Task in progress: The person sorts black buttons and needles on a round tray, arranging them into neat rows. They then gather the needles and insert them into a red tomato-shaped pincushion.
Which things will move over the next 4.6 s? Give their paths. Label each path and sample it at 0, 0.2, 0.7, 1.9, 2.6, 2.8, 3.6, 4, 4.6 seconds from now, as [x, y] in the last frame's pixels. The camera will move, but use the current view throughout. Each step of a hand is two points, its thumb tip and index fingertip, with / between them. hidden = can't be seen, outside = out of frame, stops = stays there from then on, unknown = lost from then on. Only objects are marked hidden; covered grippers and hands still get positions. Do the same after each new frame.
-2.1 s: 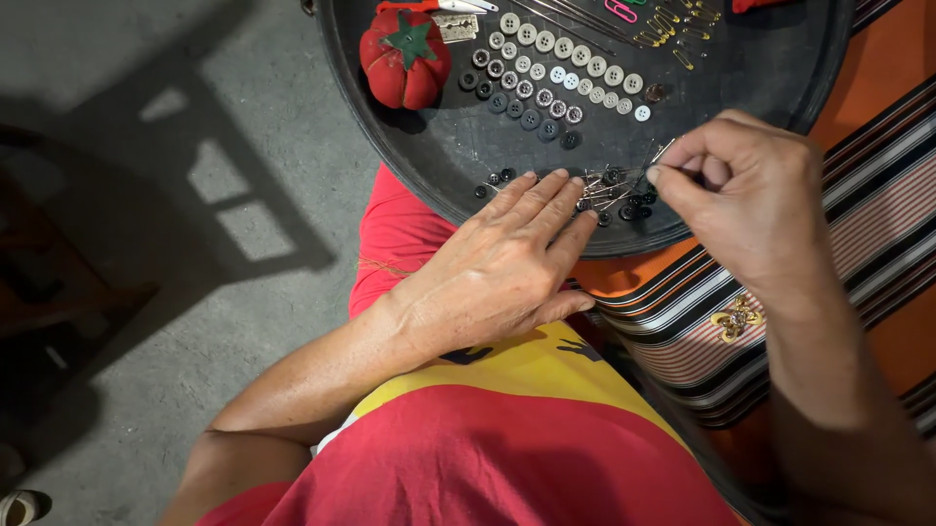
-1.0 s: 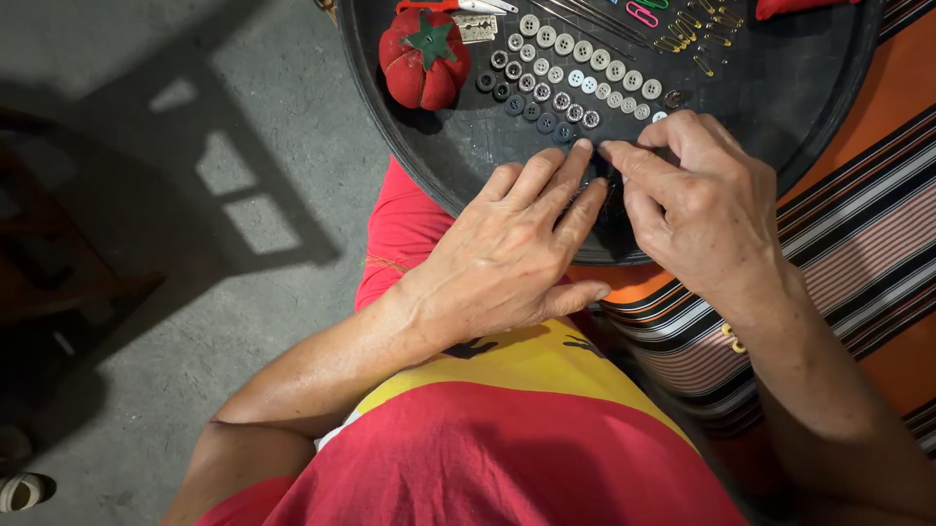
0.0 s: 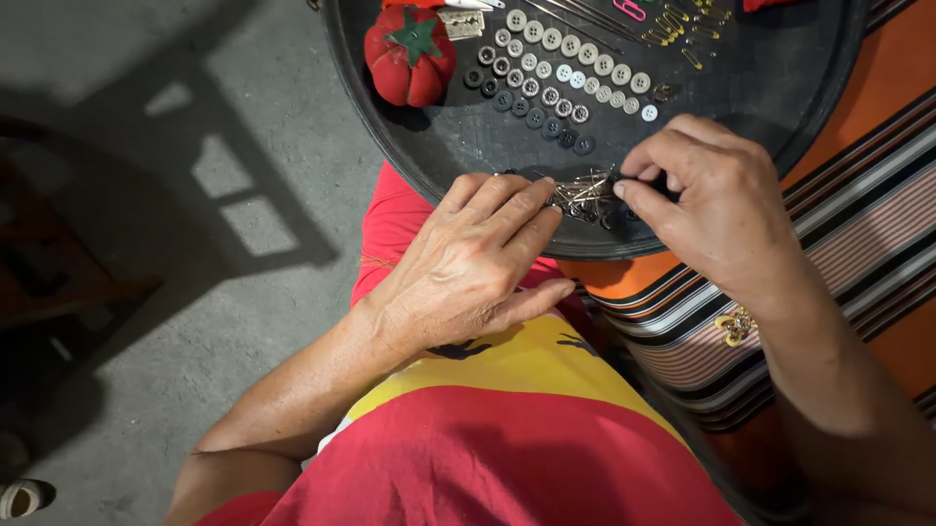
large black button: [614, 178] [619, 176] [599, 151] stops
large black button: hidden hidden hidden [622, 202] [633, 151] stops
left hand: [562, 293]/[550, 211] [551, 278]/[538, 203] [539, 275]/[524, 204] [565, 289]/[561, 231] [566, 295]/[562, 235] [566, 295]/[562, 235] [557, 248]/[567, 194] [528, 218]/[532, 174] [584, 285]/[587, 221]
right hand: [618, 189]/[626, 170] [627, 171]/[632, 163] [623, 162]/[615, 145] [633, 213]/[644, 195] [638, 144]/[646, 144] [653, 136]/[651, 133] [661, 187]/[666, 169] [672, 191]/[676, 185] [661, 198]/[665, 187]

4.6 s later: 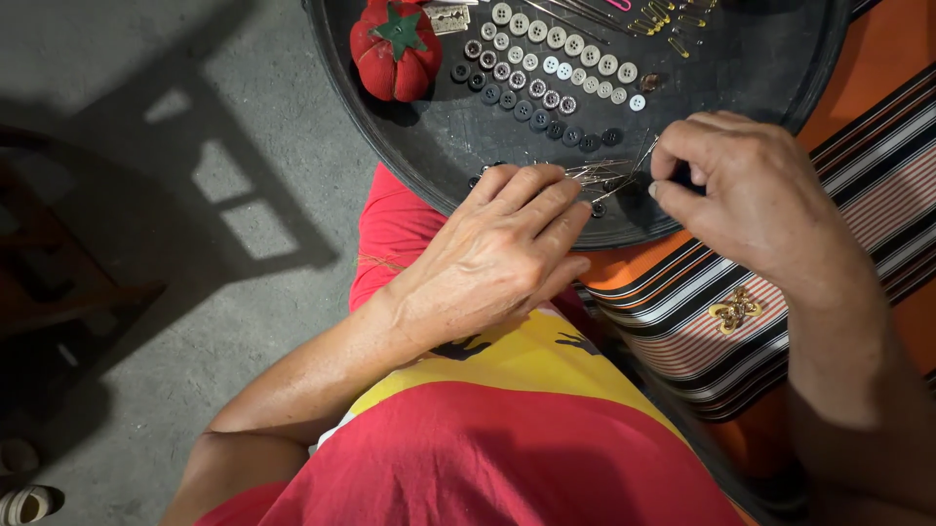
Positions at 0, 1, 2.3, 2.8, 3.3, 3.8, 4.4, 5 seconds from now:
large black button: [611, 137] [612, 142] [584, 112] stops
large black button: hidden hidden [612, 153] [610, 148] [598, 126] stops
large glossy black button: [597, 209] [597, 209] [597, 209] [597, 209] [597, 209] [597, 209] [602, 202] [632, 117]
left hand: [578, 274]/[580, 210] [615, 288]/[599, 188] [567, 269]/[565, 194] [560, 262]/[556, 191] [529, 267]/[522, 216] [504, 240]/[501, 209] [482, 234]/[489, 208] [503, 236]/[509, 209]
right hand: [656, 186]/[660, 174] [632, 156]/[618, 142] [660, 140]/[627, 126] [646, 159]/[614, 143] [652, 156]/[611, 135] [636, 163]/[625, 148] [605, 206]/[615, 195] [633, 120]/[637, 105]

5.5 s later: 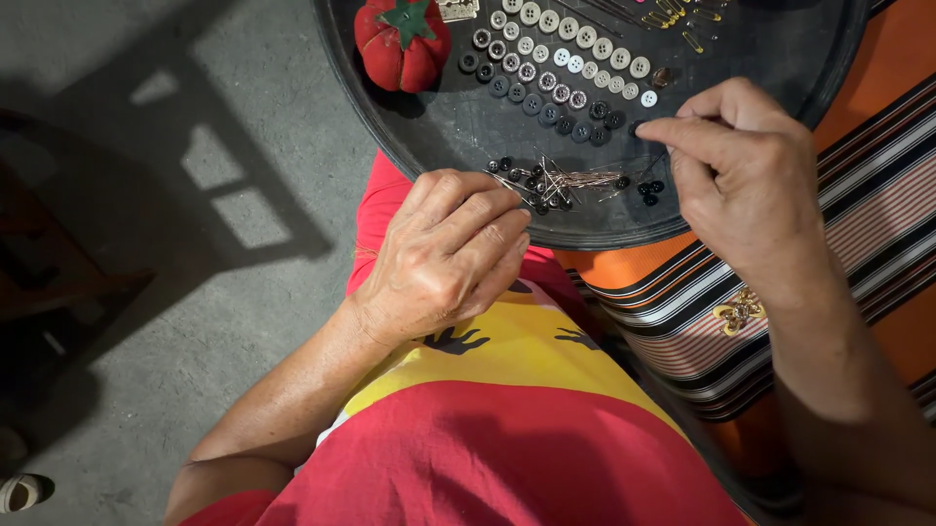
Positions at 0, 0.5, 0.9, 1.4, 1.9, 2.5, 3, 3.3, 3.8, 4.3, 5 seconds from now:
small black button: hidden hidden hidden hidden hidden hidden hidden hidden [492, 153] [494, 123] [470, 112]
left hand: [517, 241]/[523, 214] [523, 244]/[526, 214] [580, 286]/[583, 220] [607, 277]/[593, 187] [500, 225]/[501, 196] [480, 235]/[474, 198] [514, 261]/[490, 188] [514, 253]/[481, 174] [509, 245]/[474, 181] [516, 245]/[480, 168] [509, 244]/[474, 180]
right hand: [669, 135]/[646, 129] [747, 141]/[710, 143] [693, 194]/[670, 181] [669, 225]/[641, 203] [613, 248]/[582, 216] [575, 180]/[537, 148] [581, 210]/[549, 182] [589, 217]/[553, 197] [568, 180]/[503, 154] [574, 166]/[509, 131] [575, 190]/[504, 154]

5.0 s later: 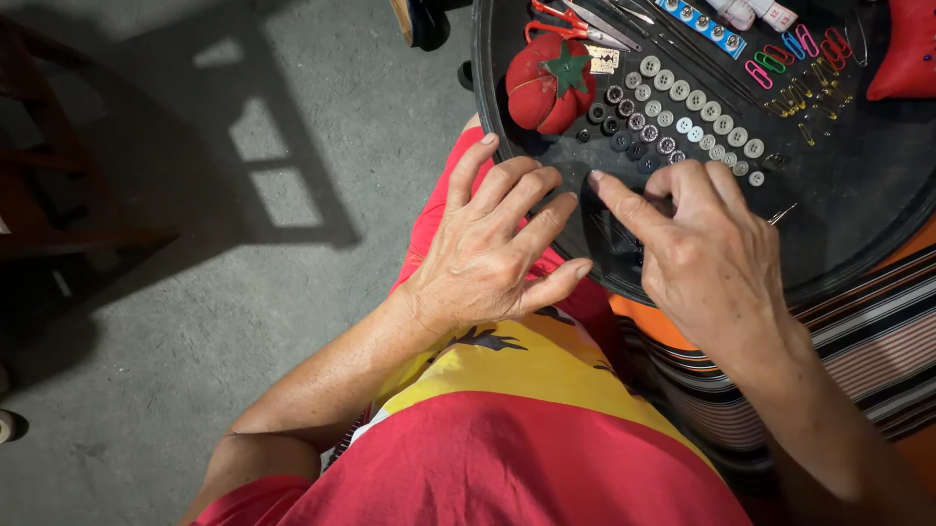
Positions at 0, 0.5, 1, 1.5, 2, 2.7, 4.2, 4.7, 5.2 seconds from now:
small black button: [594, 177] [594, 143] stops
small black button: hidden hidden [606, 175] [605, 155] stops
small black button: hidden hidden hidden hidden hidden [617, 191] [616, 164] stops
left hand: [585, 266]/[567, 199] [590, 260]/[570, 182] [602, 294]/[590, 216] [600, 289]/[579, 201] [598, 287]/[580, 205] [604, 288]/[587, 201] [626, 295]/[610, 187] [610, 292]/[596, 205] [632, 328]/[633, 231]
right hand: [654, 228]/[596, 180] [691, 212]/[642, 171] [665, 227]/[607, 178] [678, 242]/[633, 209] [670, 235]/[628, 197] [677, 249]/[623, 197] [679, 246]/[635, 203] [726, 234]/[681, 193] [722, 293]/[667, 244]

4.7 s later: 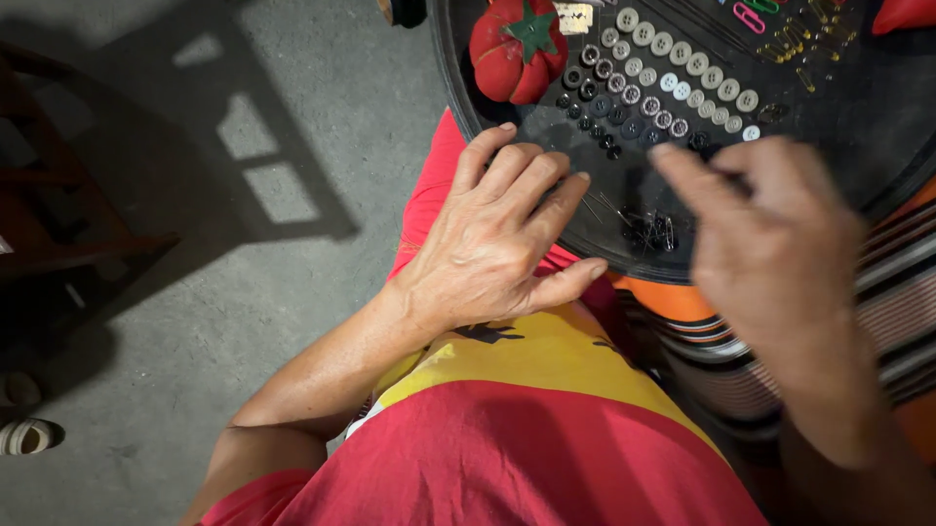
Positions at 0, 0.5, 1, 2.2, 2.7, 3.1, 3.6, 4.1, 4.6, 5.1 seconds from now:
small black button: hidden hidden [641, 219] [624, 164] stops
small black button: hidden hidden hidden [603, 205] [618, 187] [636, 179] [639, 171] stops
small black button: hidden hidden hidden hidden hidden hidden hidden [629, 189] [642, 186] [649, 178]
left hand: [599, 268]/[578, 178] [625, 304]/[621, 202] [626, 310]/[607, 207] [602, 296]/[583, 205] [612, 291]/[587, 203] [624, 295]/[594, 201] [632, 310]/[622, 215] [624, 312]/[607, 223] [620, 295]/[598, 198] [617, 290]/[597, 185]
right hand: [721, 198]/[669, 157] [720, 261]/[658, 213] [698, 242]/[653, 212] [662, 245]/[614, 208] [676, 231]/[620, 191] [693, 226]/[634, 181] [725, 260]/[681, 222] [679, 226]/[627, 194] [684, 217]/[636, 183] [740, 210]/[699, 179]

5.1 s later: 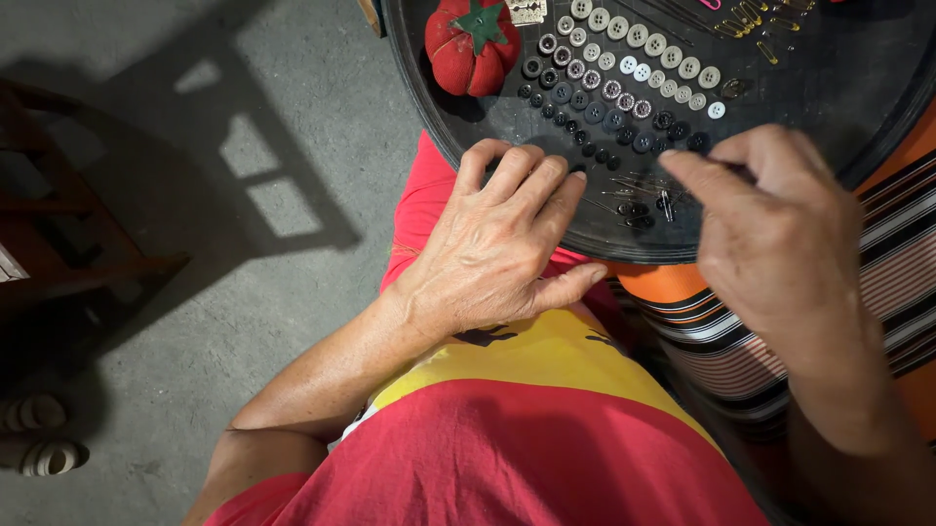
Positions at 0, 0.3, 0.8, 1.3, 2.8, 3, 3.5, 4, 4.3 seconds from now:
small black button: [578, 169] [575, 161] [575, 161] [568, 159] [521, 105] stops
small black button: hidden hidden hidden hidden [624, 200] [592, 183] [543, 128] [531, 120] [531, 120]
small black button: hidden hidden hidden hidden [611, 192] [580, 179] [556, 168] stops
left hand: [600, 276]/[571, 173] [601, 279]/[574, 178] [602, 282]/[583, 193] [563, 251]/[548, 186] [608, 284]/[591, 204] [602, 282]/[585, 211] [591, 282]/[575, 218] [581, 282]/[572, 218] [579, 284]/[574, 216]
right hand: [718, 187]/[672, 159] [745, 191]/[711, 166] [693, 205]/[648, 174] [631, 191]/[578, 160] [682, 240]/[635, 199] [651, 214]/[602, 181] [598, 172]/[549, 130] [603, 160]/[543, 125] [634, 187]/[567, 163]

